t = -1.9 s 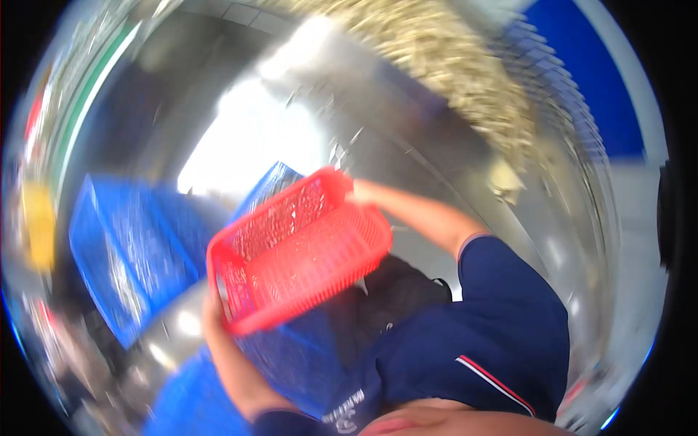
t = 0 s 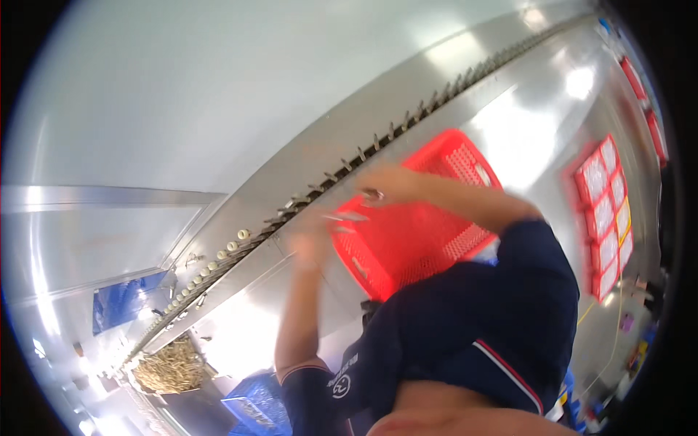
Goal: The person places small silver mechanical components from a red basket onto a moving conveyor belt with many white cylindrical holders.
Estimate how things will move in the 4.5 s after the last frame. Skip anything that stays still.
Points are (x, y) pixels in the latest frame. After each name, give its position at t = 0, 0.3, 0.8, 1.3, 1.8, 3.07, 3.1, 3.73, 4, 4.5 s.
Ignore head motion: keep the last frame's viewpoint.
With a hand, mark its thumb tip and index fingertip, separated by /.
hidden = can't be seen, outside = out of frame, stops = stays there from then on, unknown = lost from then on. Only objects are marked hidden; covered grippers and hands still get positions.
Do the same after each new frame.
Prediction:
red plastic basket: (417, 218) (421, 220) (357, 267) stops
left hand: (335, 220)/(329, 214) (386, 280)/(376, 256) (266, 221)/(256, 214) (273, 246)/(260, 234) (281, 269)/(270, 249) (253, 244)/(251, 230) (256, 241)/(254, 228) (230, 260)/(216, 247) (228, 264)/(222, 253) (228, 256)/(227, 245)
right hand: (366, 208)/(356, 190) (385, 213)/(373, 193) (275, 216)/(278, 200) (291, 246)/(278, 227) (322, 266)/(305, 245) (245, 219)/(254, 222) (246, 214)/(255, 220) (253, 252)/(242, 228) (236, 265)/(241, 248) (228, 260)/(219, 241)

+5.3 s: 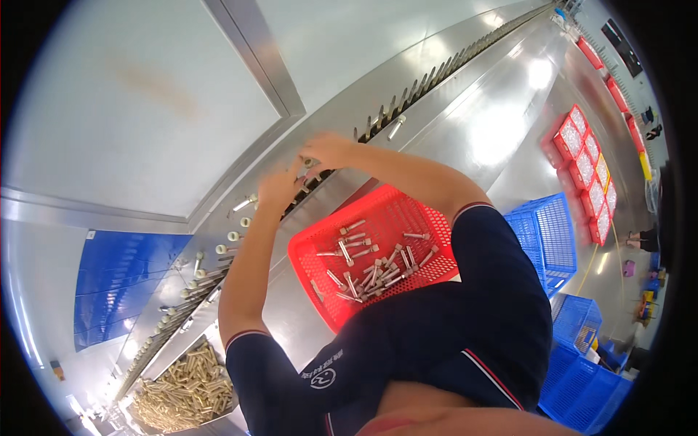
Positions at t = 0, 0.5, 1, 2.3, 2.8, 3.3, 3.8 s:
red plastic basket: (373, 257) (379, 244) (347, 275) stops
left hand: (305, 180)/(299, 172) (352, 301)/(345, 280) (295, 193)/(288, 185) (261, 237)/(251, 225) (282, 278)/(268, 260) (268, 267)/(260, 250) (214, 246)/(212, 246)
right hand: (316, 173)/(308, 153) (337, 210)/(314, 182) (334, 228)/(328, 211) (272, 228)/(259, 210) (331, 260)/(304, 248) (297, 250)/(293, 237) (234, 240)/(237, 228)

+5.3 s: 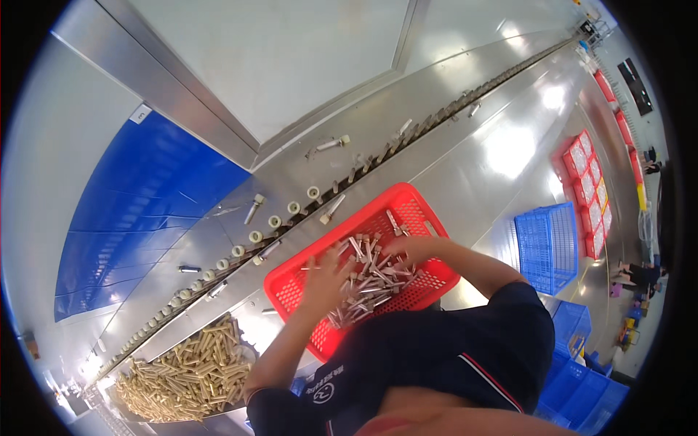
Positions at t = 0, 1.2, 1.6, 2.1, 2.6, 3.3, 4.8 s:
left hand: (349, 283)/(347, 259) (287, 222)/(276, 208) (324, 275)/(317, 265) (264, 227)/(258, 215) (254, 248)/(249, 227) (246, 255)/(237, 242) (200, 275)/(197, 268)
right hand: (392, 263)/(384, 252) (309, 216)/(299, 196) (360, 253)/(339, 244) (301, 221)/(303, 207) (274, 237)/(257, 220) (257, 249)/(246, 229) (218, 268)/(217, 252)

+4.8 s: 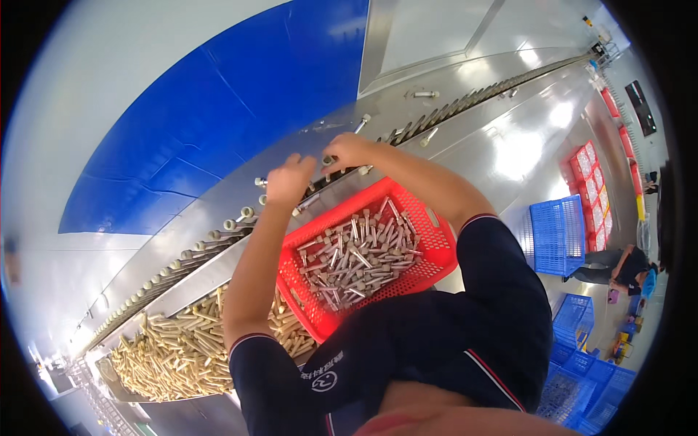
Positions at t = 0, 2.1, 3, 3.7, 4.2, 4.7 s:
left hand: (309, 172)/(308, 165) (360, 245)/(366, 213) (348, 264)/(349, 242) (365, 246)/(370, 221) (303, 169)/(294, 168) (339, 182)/(325, 164)
right hand: (328, 170)/(328, 156) (373, 232)/(366, 221) (393, 239)/(367, 228) (391, 226)/(372, 213) (323, 170)/(329, 162) (359, 144)/(362, 120)

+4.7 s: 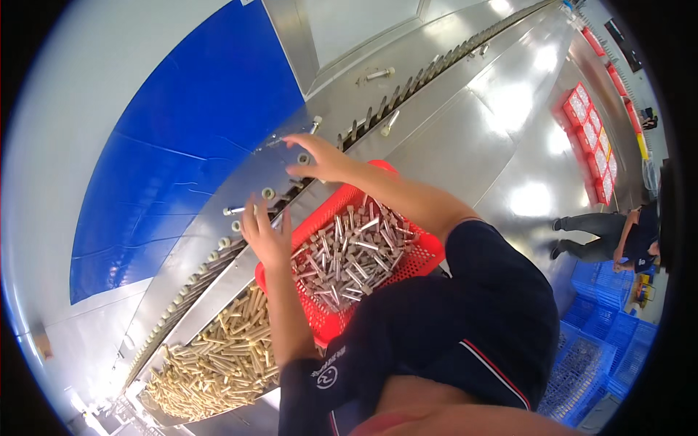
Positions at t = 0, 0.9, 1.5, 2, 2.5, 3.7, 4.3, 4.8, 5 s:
left hand: (286, 210)/(264, 199) (280, 199)/(258, 189) (353, 282)/(339, 259) (278, 191)/(270, 185) (361, 282)/(346, 256) (273, 199)/(260, 192) (321, 259)/(306, 236) (248, 209)/(236, 211) (313, 269)/(302, 246)
right hand: (290, 169)/(288, 140) (273, 156)/(289, 180) (306, 200)/(298, 175) (263, 149)/(272, 137) (347, 225)/(328, 204) (276, 191)/(277, 179) (348, 232)/(339, 220) (270, 166)/(278, 152) (340, 242)/(311, 234)

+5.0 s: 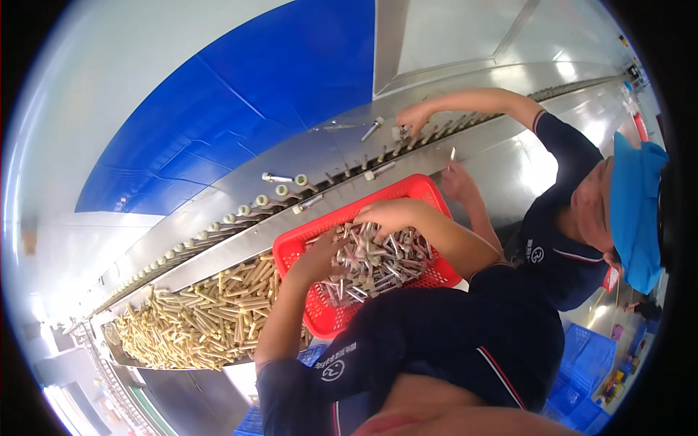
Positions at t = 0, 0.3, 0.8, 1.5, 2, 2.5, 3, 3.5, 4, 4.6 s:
left hand: (339, 254)/(337, 230) (301, 193)/(296, 187) (348, 285)/(342, 259) (292, 191)/(281, 185) (280, 210)/(266, 195) (317, 241)/(319, 226) (274, 205)/(260, 199) (334, 260)/(332, 246) (278, 183)/(267, 177) (271, 203)/(266, 194)
right hand: (374, 238)/(350, 221) (315, 188)/(310, 171) (383, 262)/(370, 249) (320, 148)/(333, 144) (326, 205)/(317, 185) (340, 220)/(341, 206) (283, 208)/(276, 190) (367, 242)/(354, 233) (298, 183)/(301, 176) (293, 197)/(284, 175)

